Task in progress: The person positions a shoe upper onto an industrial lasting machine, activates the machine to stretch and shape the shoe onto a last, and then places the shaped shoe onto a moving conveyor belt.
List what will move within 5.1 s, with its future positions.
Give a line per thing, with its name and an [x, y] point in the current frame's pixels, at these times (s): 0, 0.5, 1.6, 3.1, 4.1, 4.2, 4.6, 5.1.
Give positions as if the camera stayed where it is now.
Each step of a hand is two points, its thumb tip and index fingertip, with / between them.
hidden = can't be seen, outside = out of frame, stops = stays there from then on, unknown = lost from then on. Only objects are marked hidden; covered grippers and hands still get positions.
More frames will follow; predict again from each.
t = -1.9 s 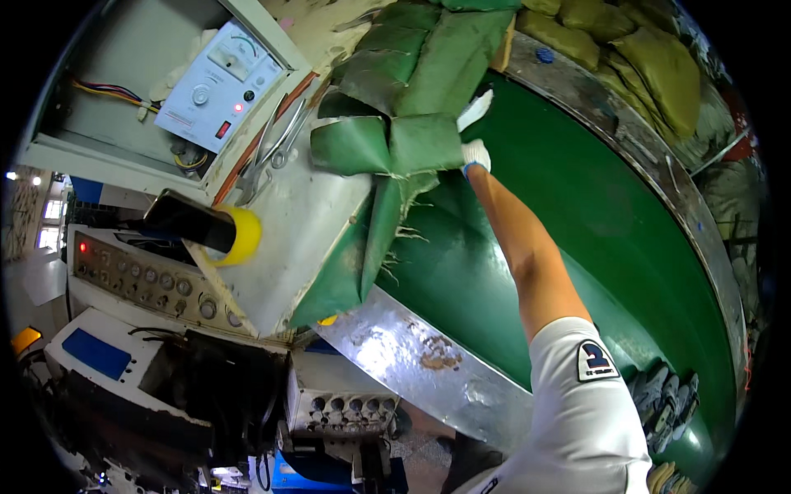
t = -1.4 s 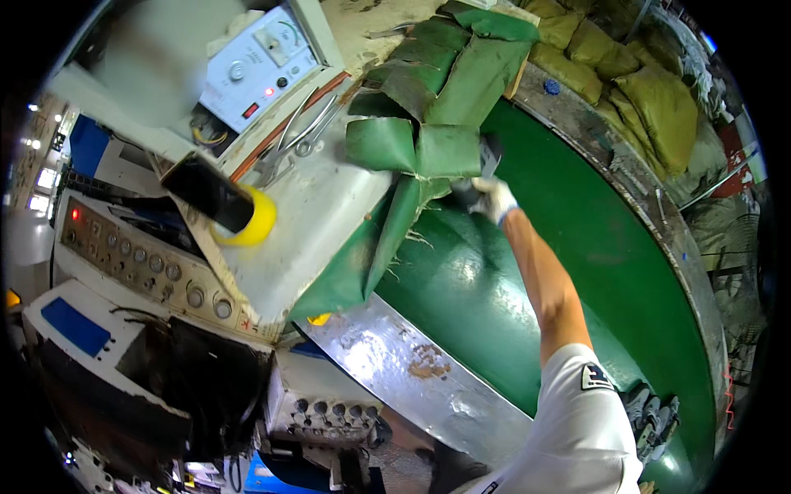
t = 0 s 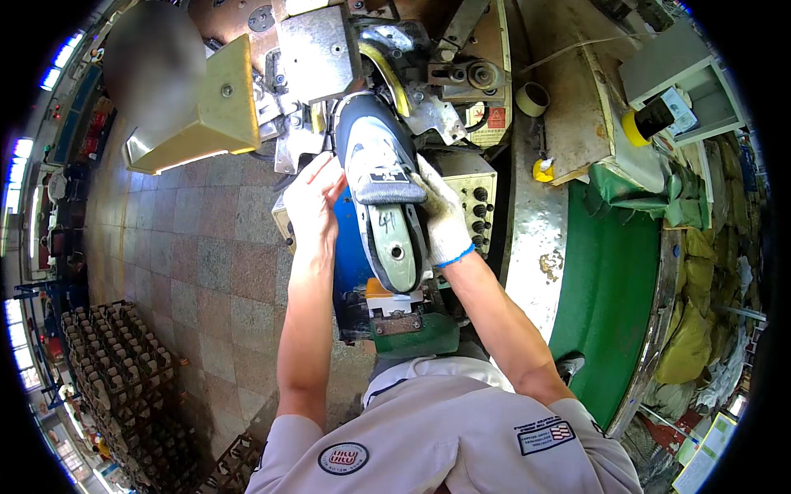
dark gray sneaker on a last: [381, 185] [372, 186] [379, 187] [376, 208] [503, 297] [525, 312] [558, 313] [561, 344]
left hand: [333, 170]/[326, 156] [346, 195]/[369, 185] [357, 197]/[370, 189] [383, 222]/[344, 194] [440, 292]/[465, 293] [470, 273]/[467, 260] [560, 270]/[556, 271] [408, 285]/[403, 269]
right hand: [412, 176]/[406, 155] [398, 169]/[389, 160] [403, 174]/[390, 173] [424, 294]/[438, 260] [569, 277]/[540, 250] [568, 282]/[547, 266] [591, 298]/[579, 277] [586, 316]/[586, 324]

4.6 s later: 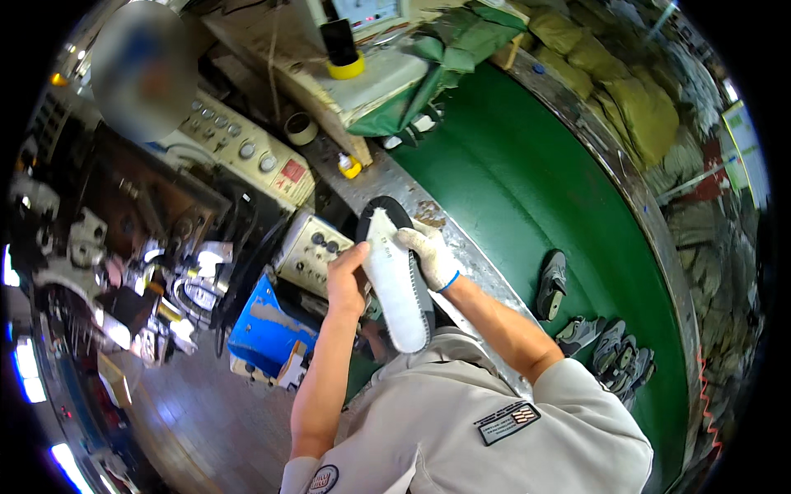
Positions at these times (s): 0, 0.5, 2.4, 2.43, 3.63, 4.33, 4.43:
dark gray sneaker on a last: [395, 272] [523, 247] [545, 258] stops
left hand: [361, 244]/[371, 243] [302, 351]/[291, 345] [207, 337]/[203, 330] [206, 336]/[202, 329] [228, 334]/[241, 316] [232, 343]/[246, 335] [233, 349]/[236, 341]
right hand: [402, 233]/[388, 227] [512, 210]/[522, 213] [224, 304]/[224, 299] [223, 304]/[223, 299] [233, 299]/[236, 300] [259, 303]/[264, 287] [282, 309]/[288, 290]

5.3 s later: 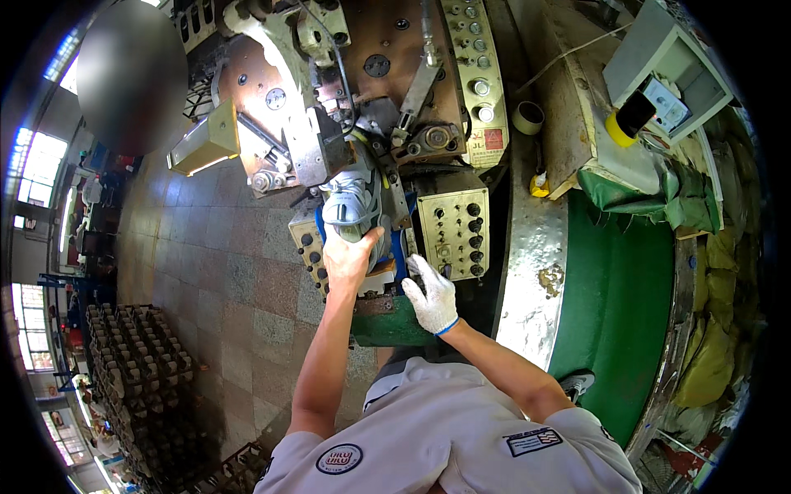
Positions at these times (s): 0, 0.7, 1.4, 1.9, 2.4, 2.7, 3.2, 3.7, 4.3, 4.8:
light gray sneaker on a last: [351, 207] [368, 224] [450, 317] [521, 315] [603, 326] [598, 312] [598, 319] [598, 325] stops
dark gray sneaker on a last: hidden hidden hidden hidden hidden hidden hidden [635, 249] [476, 262] [371, 209]
left hand: [378, 230]/[342, 212] [359, 244]/[365, 226] [422, 262]/[438, 259] [499, 273]/[497, 267] [392, 285]/[387, 273] [387, 277]/[375, 275] [362, 268]/[355, 272] [401, 267]/[384, 287] [444, 211]/[448, 214] [332, 190]/[329, 181]
right hand: [406, 282]/[418, 257] [448, 246]/[439, 230] [496, 288]/[477, 251] [552, 287]/[551, 270] [598, 299]/[616, 298] [596, 293]/[598, 292] [645, 199]/[645, 227] [634, 261]/[630, 250] [504, 265]/[494, 243] [390, 196]/[388, 178]

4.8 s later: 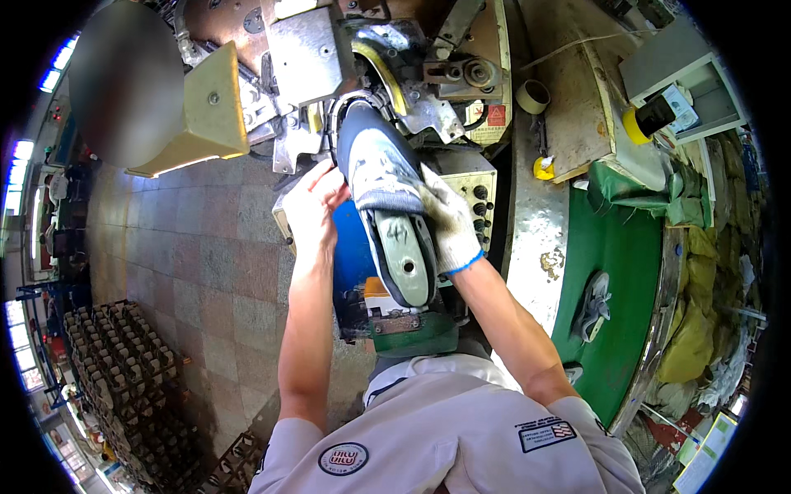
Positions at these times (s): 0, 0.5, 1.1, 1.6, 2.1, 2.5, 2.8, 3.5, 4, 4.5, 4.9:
dark gray sneaker on a last: [387, 201] [363, 185] [361, 188] [368, 192] [357, 205] [368, 202] [372, 202] [366, 190] [478, 352] [554, 379] [580, 370]
left hand: [336, 176]/[329, 164] [333, 182]/[357, 177] [337, 189]/[372, 188] [342, 189]/[378, 193] [387, 216]/[336, 188] [390, 218]/[358, 199] [386, 218]/[356, 198] [391, 213]/[357, 187] [399, 314]/[454, 319] [527, 296]/[530, 293] [556, 302]/[550, 295]
right hand: [418, 190]/[409, 164] [393, 167]/[387, 155] [395, 174]/[387, 166] [399, 177]/[393, 171] [439, 266]/[450, 236] [422, 285]/[432, 256] [422, 286]/[430, 258] [446, 264]/[450, 241] [543, 275]/[485, 230] [561, 317]/[544, 297] [588, 331]/[579, 318]

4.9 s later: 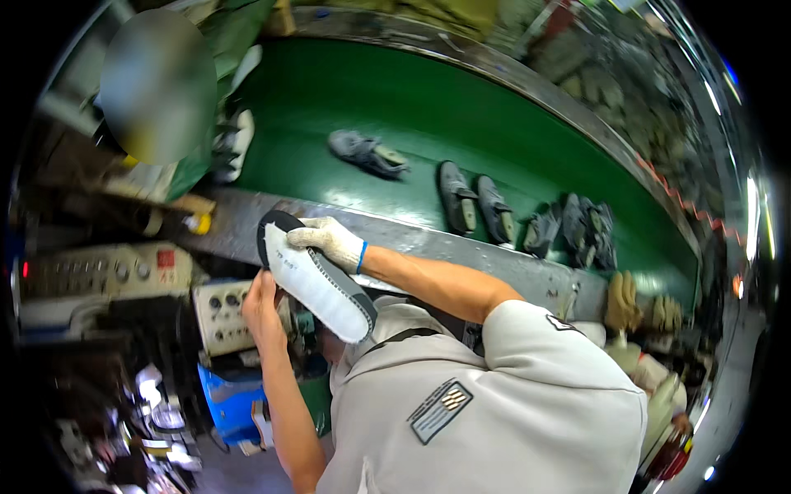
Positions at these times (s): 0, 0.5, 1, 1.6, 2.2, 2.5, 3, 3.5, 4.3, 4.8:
dark gray sneaker on a last: [316, 275] [463, 208] [469, 191] stops
light gray sneaker on a last: [232, 146] [232, 146] [232, 146] [255, 186] [218, 400] [201, 421] [194, 418] [195, 414] [201, 416] [188, 437]
left hand: [262, 281]/[267, 273] [248, 373]/[239, 372] [260, 394]/[251, 397] [262, 391]/[251, 393] [203, 420]/[204, 416] [197, 443]/[193, 440] [198, 427]/[194, 416] [199, 425]/[194, 409] [205, 441]/[204, 429] [199, 420]/[190, 443]
right hand: [293, 238]/[288, 241] [443, 166]/[461, 166] [248, 164]/[269, 163] [263, 174]/[258, 179] [203, 375]/[208, 375] [177, 404]/[183, 404] [174, 401]/[177, 402] [173, 398]/[182, 402] [198, 375]/[200, 368] [262, 404]/[242, 388]

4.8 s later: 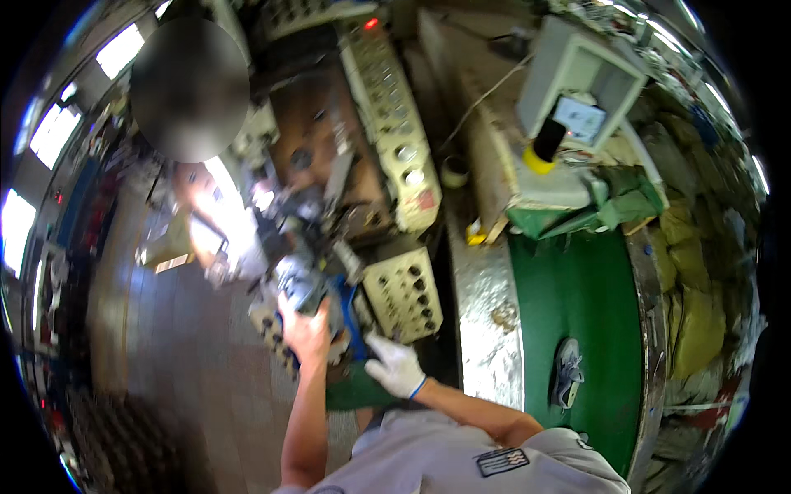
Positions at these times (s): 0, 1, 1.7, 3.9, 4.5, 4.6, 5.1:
light gray sneaker on a last: [300, 287] [312, 268] [404, 333] [554, 366] stops
light gray sneaker on a last: hidden hidden hidden [500, 269] [368, 315] [351, 311] [313, 280]
left hand: [328, 300]/[290, 285] [337, 299]/[299, 282] [360, 360]/[382, 355] [355, 365]/[350, 359] [329, 294]/[330, 291] [312, 297]/[310, 288] [292, 281]/[299, 274]
right hand: [370, 364]/[375, 338] [385, 346]/[391, 328] [455, 312]/[419, 282] [519, 260]/[514, 256] [391, 297]/[378, 298] [372, 289]/[360, 290] [329, 258]/[323, 258]

